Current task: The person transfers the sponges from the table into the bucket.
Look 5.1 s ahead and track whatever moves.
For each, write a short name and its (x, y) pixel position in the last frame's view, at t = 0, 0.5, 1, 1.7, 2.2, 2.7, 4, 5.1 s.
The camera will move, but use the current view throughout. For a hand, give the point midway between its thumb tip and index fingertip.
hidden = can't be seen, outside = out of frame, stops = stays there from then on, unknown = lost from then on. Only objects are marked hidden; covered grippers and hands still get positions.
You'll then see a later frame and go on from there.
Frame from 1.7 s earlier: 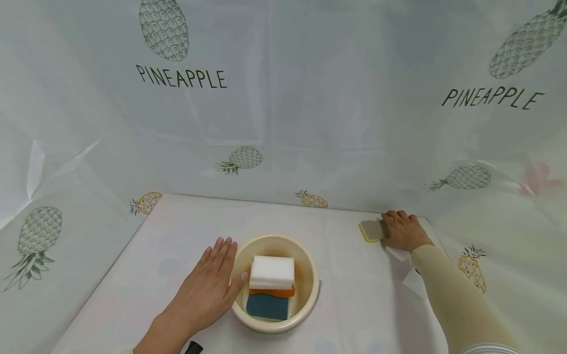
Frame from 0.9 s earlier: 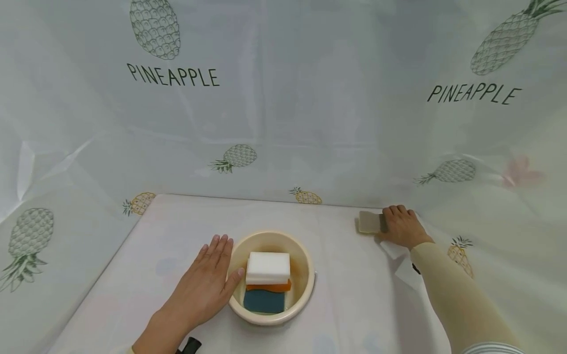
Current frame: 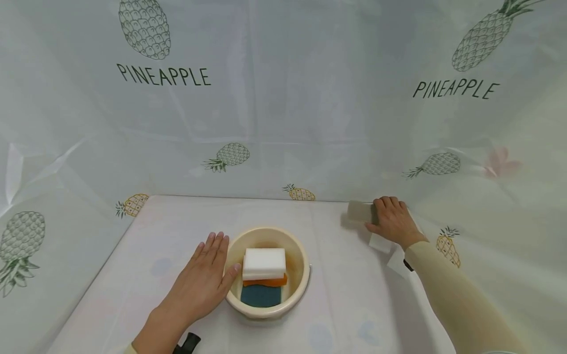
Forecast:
yellow sponge with gray scouring pad: (362, 212) (352, 209) (331, 207) (281, 238) (264, 275) (261, 282) (264, 295) (264, 295)
right hand: (376, 217) (367, 216) (347, 217) (294, 248) (275, 282) (271, 287) (352, 230) (418, 249)

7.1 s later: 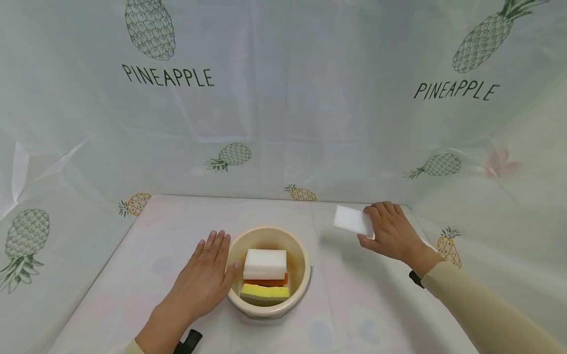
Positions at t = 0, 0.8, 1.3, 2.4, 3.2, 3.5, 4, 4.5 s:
white foam sponge: (353, 220) (282, 232) (271, 249) (267, 257) stops
right hand: (369, 225) (296, 237) (282, 252) (286, 247) (363, 216) (382, 225) (386, 245) (387, 247)

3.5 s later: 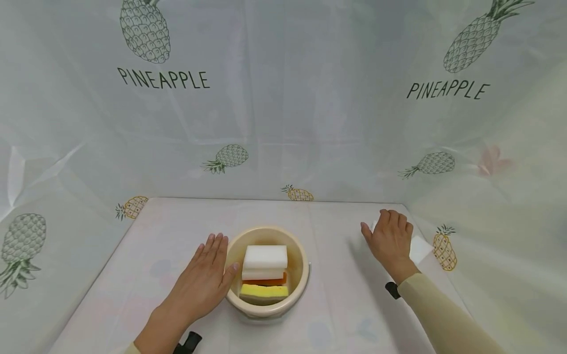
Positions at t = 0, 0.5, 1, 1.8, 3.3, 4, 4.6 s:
white foam sponge: (378, 234) (378, 234) (378, 233) (380, 233) (343, 218) (320, 215) (285, 227)
right hand: (379, 224) (383, 243) (384, 246) (385, 250) (359, 224) (336, 221) (301, 233)

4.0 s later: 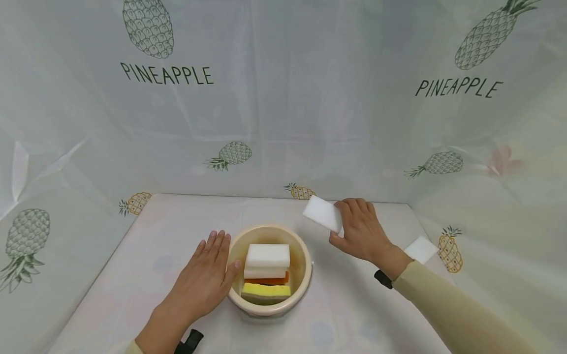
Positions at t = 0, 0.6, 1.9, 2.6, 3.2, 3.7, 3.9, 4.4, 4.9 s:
white foam sponge: (323, 214) (288, 226) (268, 251) stops
right hand: (340, 221) (305, 233) (283, 250) (347, 227) (406, 234) (435, 244) stops

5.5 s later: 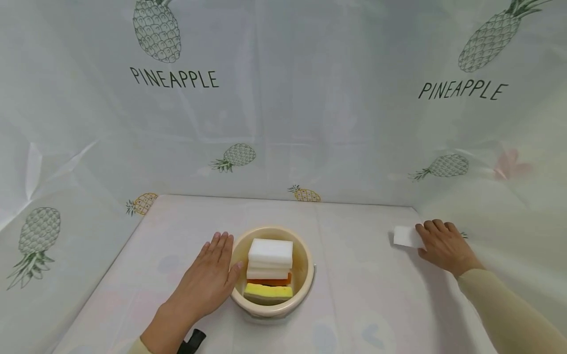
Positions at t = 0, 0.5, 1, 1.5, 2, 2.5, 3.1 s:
white foam sponge: (408, 237) (390, 225) (376, 220) (344, 217) (305, 234) (274, 263) (269, 272)
right hand: (429, 244) (408, 232) (393, 227) (360, 223) (319, 239) (285, 268) (278, 277)

